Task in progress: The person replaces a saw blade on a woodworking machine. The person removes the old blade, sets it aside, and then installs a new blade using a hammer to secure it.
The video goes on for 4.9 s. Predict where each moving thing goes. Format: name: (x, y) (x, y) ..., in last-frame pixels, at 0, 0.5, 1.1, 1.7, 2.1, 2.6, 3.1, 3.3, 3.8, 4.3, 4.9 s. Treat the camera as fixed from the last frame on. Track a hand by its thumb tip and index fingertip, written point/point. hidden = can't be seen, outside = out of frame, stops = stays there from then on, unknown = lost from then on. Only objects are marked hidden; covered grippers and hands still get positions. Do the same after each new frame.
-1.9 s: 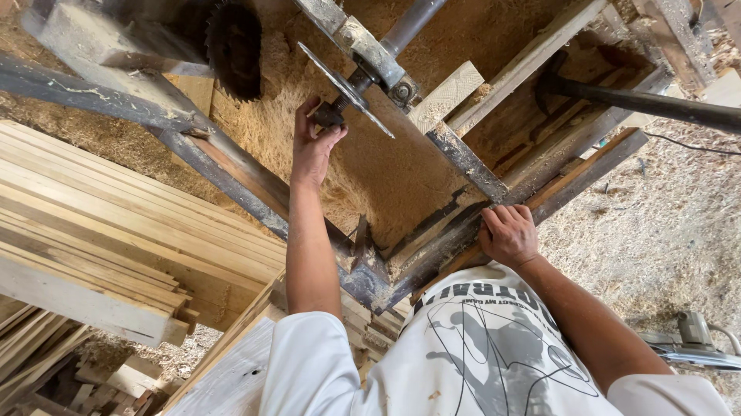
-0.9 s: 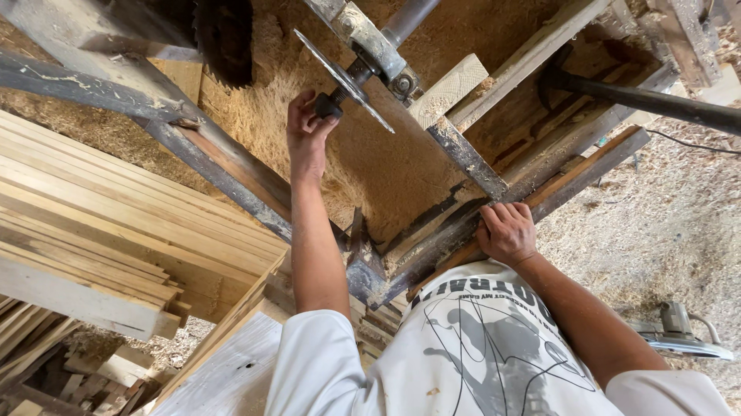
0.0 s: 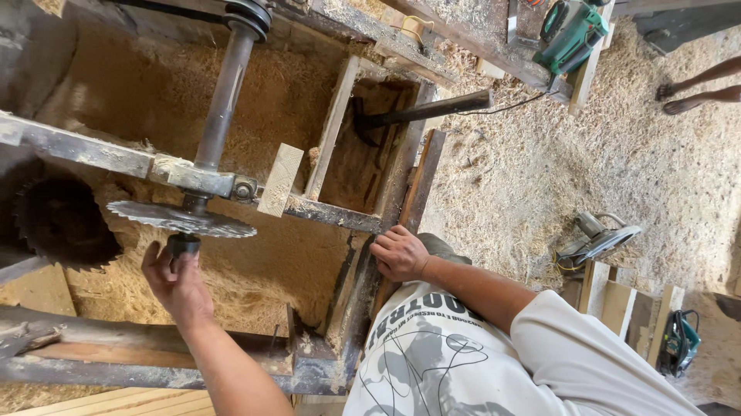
dark arbor nut: (183, 246) (184, 244) (183, 240) (184, 238) (180, 239) (188, 236) (189, 234) (184, 237) (188, 235) stops
left hand: (177, 249)/(146, 239) (175, 253)/(162, 240) (187, 247)/(158, 237) (180, 244)/(158, 234) (182, 239)/(162, 230) (163, 246)/(153, 233) (164, 241)/(173, 229) (177, 236)/(140, 229) (153, 239)/(173, 233) (159, 237)/(181, 227) (164, 237)/(184, 230)
right hand: (381, 262)/(378, 252) (382, 262)/(378, 251) (382, 260)/(376, 249) (375, 255)/(368, 245) (367, 257)/(361, 247) stops

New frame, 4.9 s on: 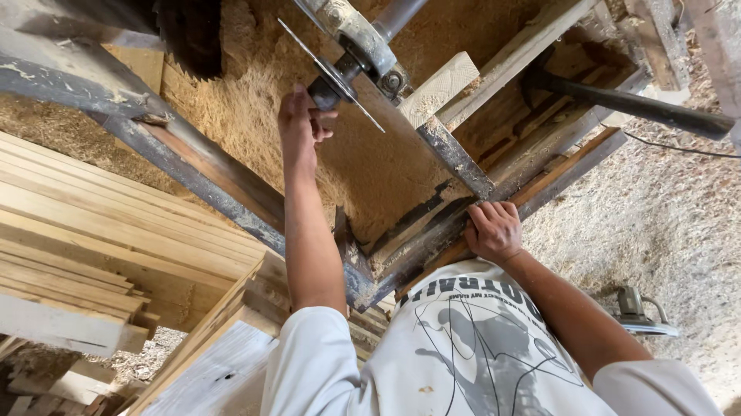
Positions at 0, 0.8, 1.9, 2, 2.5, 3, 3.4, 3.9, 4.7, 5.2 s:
dark arbor nut: (323, 94) (320, 92) (331, 83) (320, 88) (331, 85) (336, 82) (336, 82) (336, 82) (324, 92) (309, 99)
black claw hammer: (619, 102) (619, 102) (427, 163) (382, 167) (363, 133) (357, 137) (348, 119) (357, 117) (399, 172) (394, 156)
left hand: (302, 84)/(314, 88) (334, 90)/(326, 76) (361, 103)/(334, 72) (350, 106)/(304, 75) (344, 93)/(325, 72) (369, 124)/(355, 78) (369, 116)/(353, 79) (354, 126)/(344, 80) (326, 75)/(342, 82) (386, 126)/(360, 88)
right hand: (467, 216)/(467, 206) (541, 113)/(544, 112) (429, 195)/(434, 189) (379, 185)/(386, 183) (354, 143)/(365, 143) (339, 149)/(352, 144) (339, 128)/(356, 123) (344, 128)/(356, 118) (376, 202)/(384, 199) (381, 180)/(388, 183)

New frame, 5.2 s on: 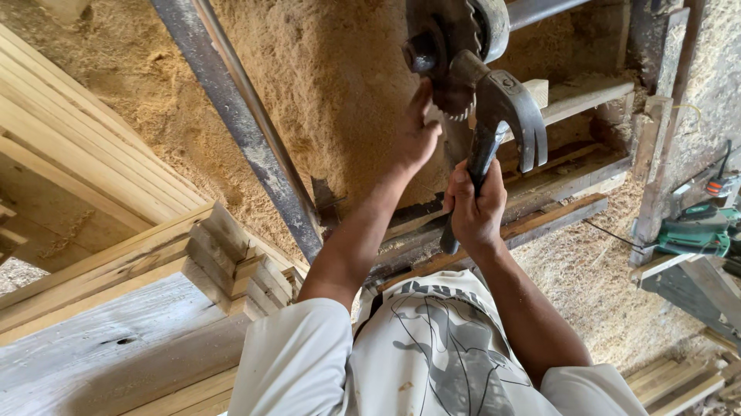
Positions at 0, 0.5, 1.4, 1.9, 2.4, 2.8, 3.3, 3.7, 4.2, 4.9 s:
black claw hammer: (484, 150) (449, 117) (577, 167) (501, 107) (495, 132) (476, 123) (444, 109) (525, 152) (447, 112) (567, 274)
left hand: (442, 118)/(431, 69) (456, 148)/(470, 118) (437, 143)/(462, 109) (470, 138)/(470, 90) (446, 144)/(445, 104) (440, 144)/(449, 98) (454, 141)/(456, 104) (441, 147)/(457, 109) (456, 153)/(460, 111) (396, 227)/(403, 197)
right hand: (462, 169)/(461, 175) (438, 124)/(449, 118) (477, 139)/(478, 128) (473, 130)/(477, 131) (473, 157)/(474, 162) (460, 146)/(461, 152) (439, 116)/(444, 120) (463, 144)/(471, 129) (433, 122)/(441, 94) (529, 273)/(538, 264)

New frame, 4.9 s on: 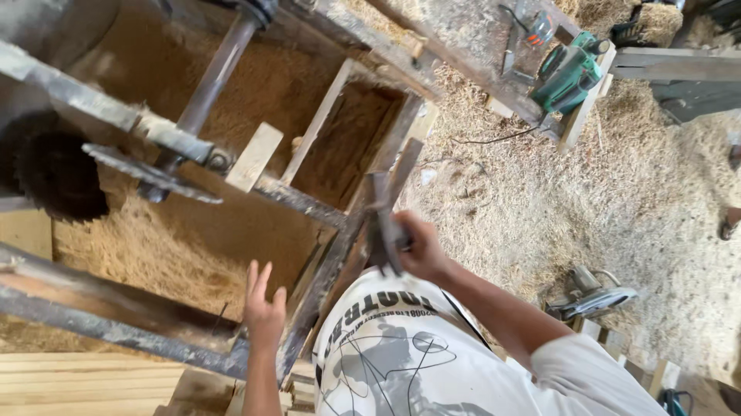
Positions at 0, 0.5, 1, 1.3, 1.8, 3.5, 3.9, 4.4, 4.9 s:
black claw hammer: (386, 229) (492, 80) (467, 6) stops
dark wooden hinged saw tabletop: hidden hidden hidden outside outside hidden outside (297, 116) (318, 156)
left hand: (282, 290)/(269, 264) (265, 286)/(255, 274) (29, 364)/(54, 383) outside outside unknown
right hand: (391, 244)/(390, 232) (480, 71)/(485, 66) (471, 83)/(483, 79) outside outside unknown

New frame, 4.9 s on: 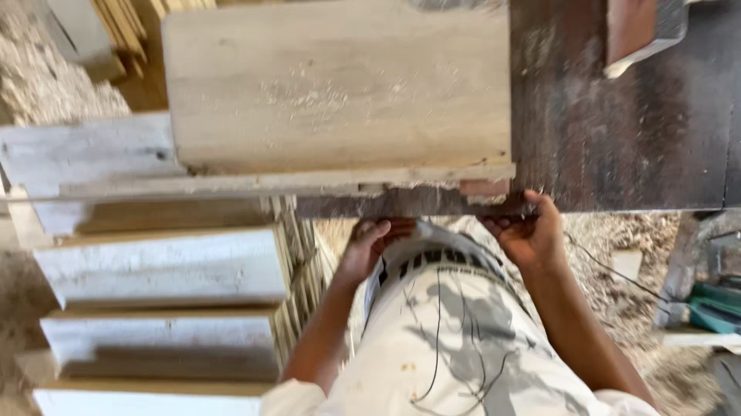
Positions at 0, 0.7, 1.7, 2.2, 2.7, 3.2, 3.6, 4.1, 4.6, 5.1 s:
dark wooden hinged saw tabletop: (556, 116) (528, 75) (519, 52) (530, 34) (522, 42) (529, 72) stops
pale wooden sliding sled: (338, 98) (338, 98) (338, 98) (338, 98) (338, 98) (348, 100) (346, 100) (347, 70) outside outside
left hand: (374, 218)/(397, 218) (305, 193)/(331, 190) (296, 187)/(312, 169) (299, 179)/(319, 162) (306, 180)/(316, 174) (381, 186)/(375, 161) (391, 176)/(387, 165) (385, 138)/(387, 122) (380, 68)/(381, 47) (373, 77)/(384, 57)
right hand: (529, 190)/(514, 194) (541, 207)/(531, 217) (564, 150)/(565, 158) (549, 153)/(554, 160) (552, 152)/(554, 160) (422, 192)/(428, 162) (410, 174)/(402, 158) (404, 136)/(398, 125) (401, 62)/(394, 49) (393, 80)/(387, 70)

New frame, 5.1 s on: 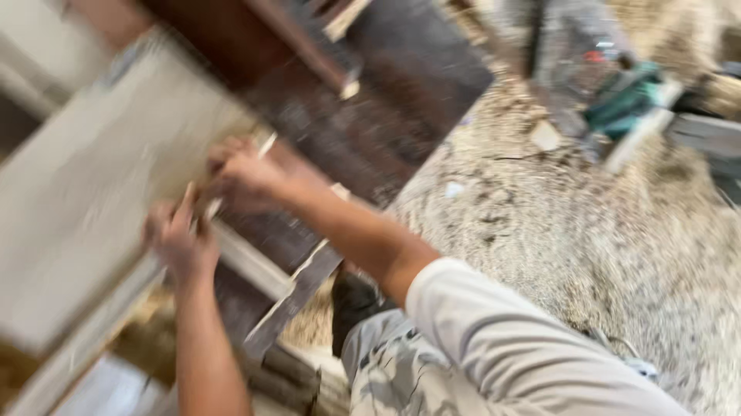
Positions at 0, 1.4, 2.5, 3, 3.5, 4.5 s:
pale wooden sliding sled: (98, 196) (207, 248) (194, 270) (203, 267) (214, 244) (214, 244)
left hand: (205, 211)/(196, 191) (287, 286)/(273, 258) (290, 286)/(281, 260) (294, 288)/(276, 265) (395, 204)/(392, 210) (489, 239)/(491, 244)
right hand: (218, 202)/(204, 199) (308, 271)/(287, 266) (311, 270)/(290, 263) (377, 215)/(372, 214) (523, 70)/(516, 67) (411, 175)/(405, 177)

